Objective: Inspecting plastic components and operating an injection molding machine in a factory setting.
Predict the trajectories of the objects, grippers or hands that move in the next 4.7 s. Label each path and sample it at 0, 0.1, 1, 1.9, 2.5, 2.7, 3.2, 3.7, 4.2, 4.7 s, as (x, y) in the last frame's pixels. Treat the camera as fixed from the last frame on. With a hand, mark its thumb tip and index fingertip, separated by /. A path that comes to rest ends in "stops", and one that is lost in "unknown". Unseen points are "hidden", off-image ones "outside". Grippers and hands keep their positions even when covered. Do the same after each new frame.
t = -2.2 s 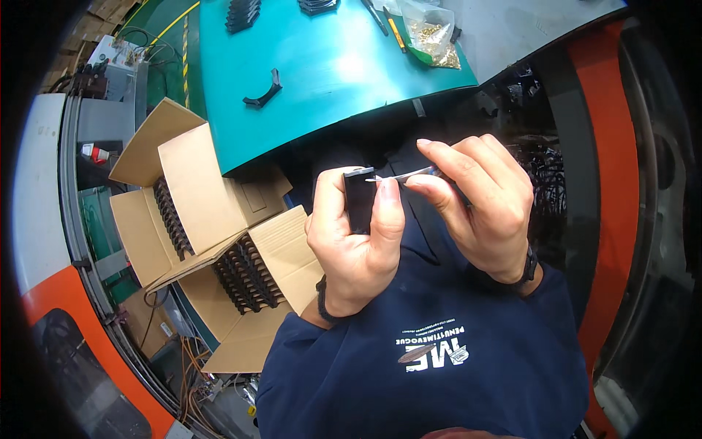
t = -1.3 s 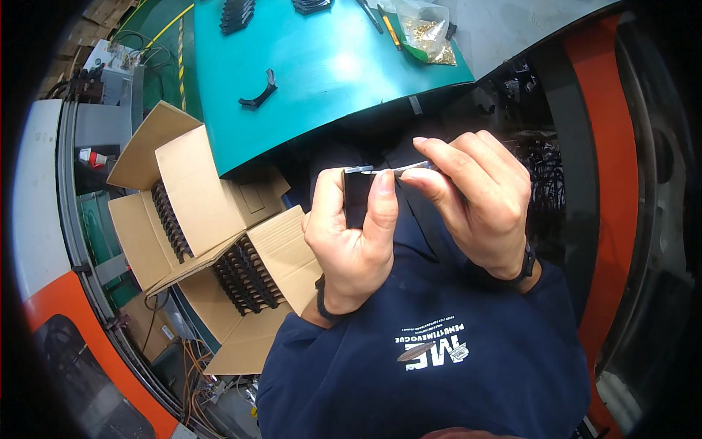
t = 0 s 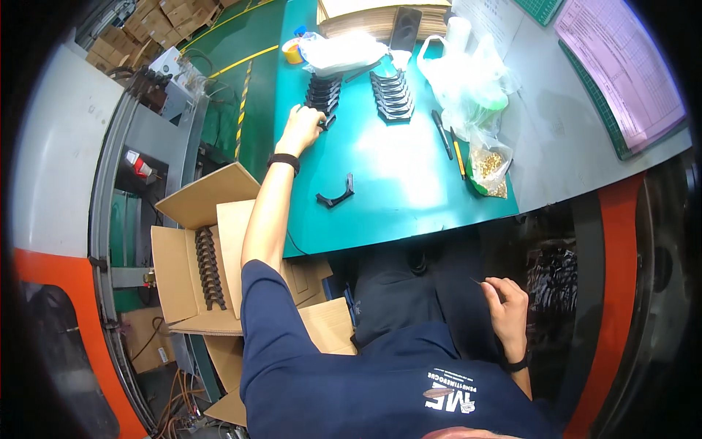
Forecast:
slim craft knife: (488, 285) (483, 281) (474, 259) (509, 307) (507, 307) (504, 312) (478, 318) (481, 323) (488, 303) (470, 309)
black curved plastic clamp: (339, 198) (339, 198) (409, 249) (453, 325) (455, 323) (450, 318) (436, 314) (441, 319) (457, 308) (413, 327)
left hand: (319, 130)/(323, 122) (320, 125)/(322, 116) (395, 261)/(397, 254) (442, 338)/(419, 288) (442, 332)/(418, 278) (429, 313)/(415, 278) (439, 317)/(435, 288) (428, 312)/(441, 286) (448, 332)/(448, 311) (419, 329)/(423, 316)
right hand: (488, 287)/(491, 281) (485, 283)/(487, 279) (451, 268)/(454, 240) (477, 315)/(488, 273) (473, 313)/(482, 274) (467, 318)/(481, 279) (446, 325)/(436, 314) (446, 328)/(443, 311) (472, 293)/(458, 300) (456, 307)/(452, 309)

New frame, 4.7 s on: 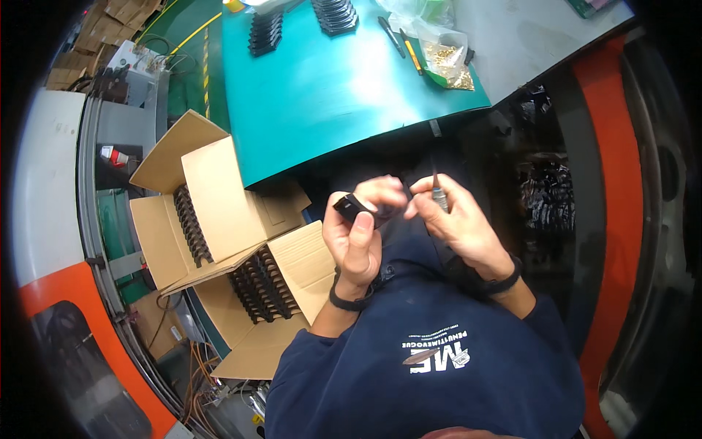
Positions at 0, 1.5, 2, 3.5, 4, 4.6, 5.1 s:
slim craft knife: (439, 196) (412, 201) (440, 152) (406, 98) (408, 87) stops
black curved plastic clamp: (355, 210) (370, 212) (311, 147) hidden hidden hidden hidden
pair of black curved plastic clamps: hidden hidden hidden (344, 31) (377, 104) (392, 189) (399, 209)
left hand: (369, 216)/(374, 202) (379, 206)/(384, 213) (299, 135)/(316, 151) (340, 39)/(337, 27) (358, 127)/(359, 100) (409, 243)/(327, 154) (399, 274)/(342, 193)
right hand: (419, 192)/(419, 200) (405, 213)/(420, 186) (433, 155)/(445, 146) (384, 94)/(396, 93) (377, 89)/(379, 87) (410, 141)/(405, 160) (420, 197)/(412, 176)

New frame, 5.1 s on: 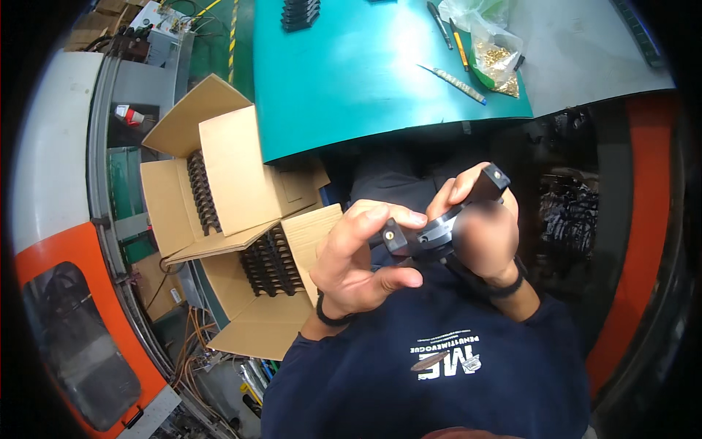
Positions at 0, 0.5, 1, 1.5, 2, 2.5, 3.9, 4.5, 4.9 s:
pair of black curved plastic clamps: (441, 230) (466, 244) (475, 230) (446, 207) (439, 203) (430, 196) (425, 188) (401, 58) (389, 14)
left hand: (428, 297)/(384, 207) (440, 300)/(424, 236) (438, 265)/(395, 220) (421, 228)/(372, 187) (410, 204)/(367, 154) (398, 200)/(373, 155) (417, 213)/(389, 144) (399, 72)/(393, 55) (389, 24)/(388, 9)
right hand: (466, 223)/(457, 192) (490, 256)/(480, 205) (519, 241)/(481, 191) (480, 179)/(458, 187) (461, 171)/(448, 186) (459, 160)/(440, 174) (435, 160)/(427, 166) (481, 148)/(474, 139) (511, 195)/(508, 192)

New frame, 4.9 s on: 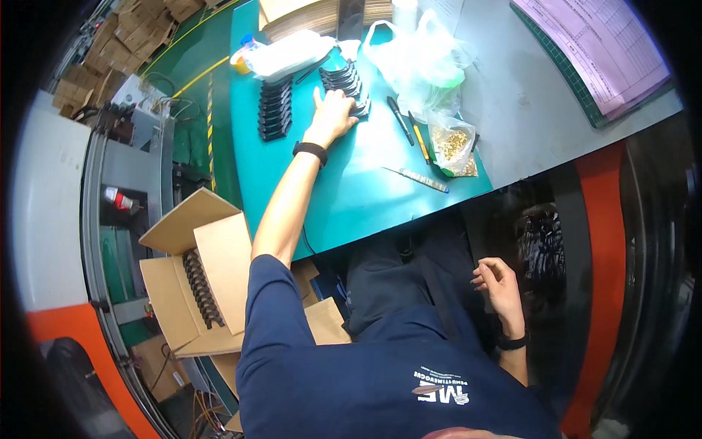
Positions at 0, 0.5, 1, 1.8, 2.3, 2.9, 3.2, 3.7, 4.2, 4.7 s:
orange sliding machine door: (620, 263) (620, 263) (625, 310) hidden hidden hidden hidden hidden hidden hidden
left hand: (354, 121)/(352, 106) (382, 144)/(372, 125) (557, 362)/(575, 352) (625, 256)/(618, 247) (611, 255)/(611, 244) (573, 335)/(575, 314) (610, 354)/(611, 340) (674, 292)/(667, 295) (662, 288)/(655, 284) (675, 299)/(672, 289)
right hand: (481, 266)/(478, 263) (588, 353)/(592, 340) outside unknown

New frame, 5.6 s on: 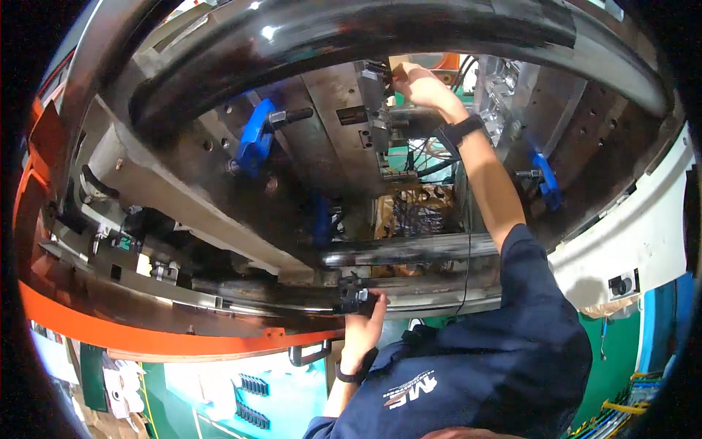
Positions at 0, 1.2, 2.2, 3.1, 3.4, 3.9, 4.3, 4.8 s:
black curved plastic clamp: (355, 299) (300, 387) (295, 403) (295, 403) (295, 403) hidden hidden hidden
black curved plastic clamp: (386, 77) (302, 419) (293, 427) (293, 427) hidden hidden hidden hidden
handful of small brass inserts: hidden hidden hidden (345, 364) (383, 354) (463, 340) (484, 329) (489, 324)
left hand: (381, 298)/(382, 296) (310, 391)/(313, 395) (309, 348)/(307, 344) (338, 372)/(339, 366) (380, 365)/(385, 356) (512, 130)/(514, 125) (484, 55)/(483, 55) (485, 49)/(484, 50)
right hand: (391, 85)/(395, 74) (335, 389)/(331, 391) (373, 354)/(376, 350) (342, 346)/(337, 361) (380, 328)/(374, 339) (475, 326)/(463, 328) (493, 315)/(481, 317) (498, 311)/(486, 312)

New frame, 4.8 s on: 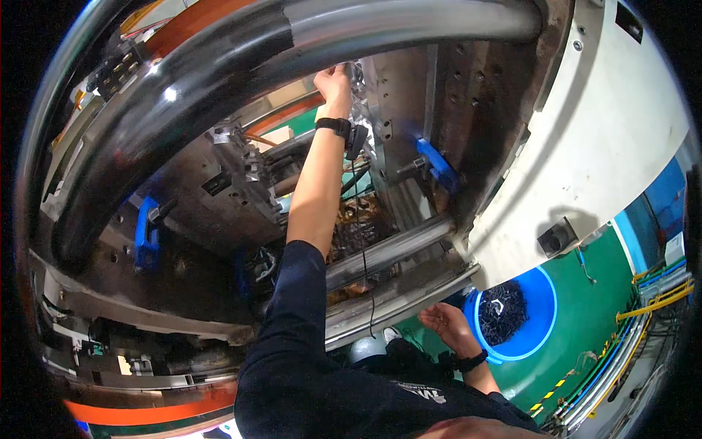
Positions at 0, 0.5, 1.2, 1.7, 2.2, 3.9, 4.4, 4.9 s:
handful of small brass inserts: (437, 319) (433, 319) (424, 305) (440, 253) (432, 255) (415, 294) (435, 266) (427, 268)
left hand: (340, 60)/(341, 61) (338, 60)/(339, 61) (335, 72)/(335, 68) (436, 264)/(443, 259) (432, 247)/(432, 245) (341, 78)/(338, 73) (422, 274)/(428, 269) (423, 276)/(425, 270)
right hand: (441, 304)/(429, 310) (437, 304)/(426, 309) (428, 290)/(417, 295) (454, 228)/(433, 226) (449, 236)/(432, 236) (424, 275)/(416, 280) (449, 245)/(427, 243) (435, 247)/(417, 246)

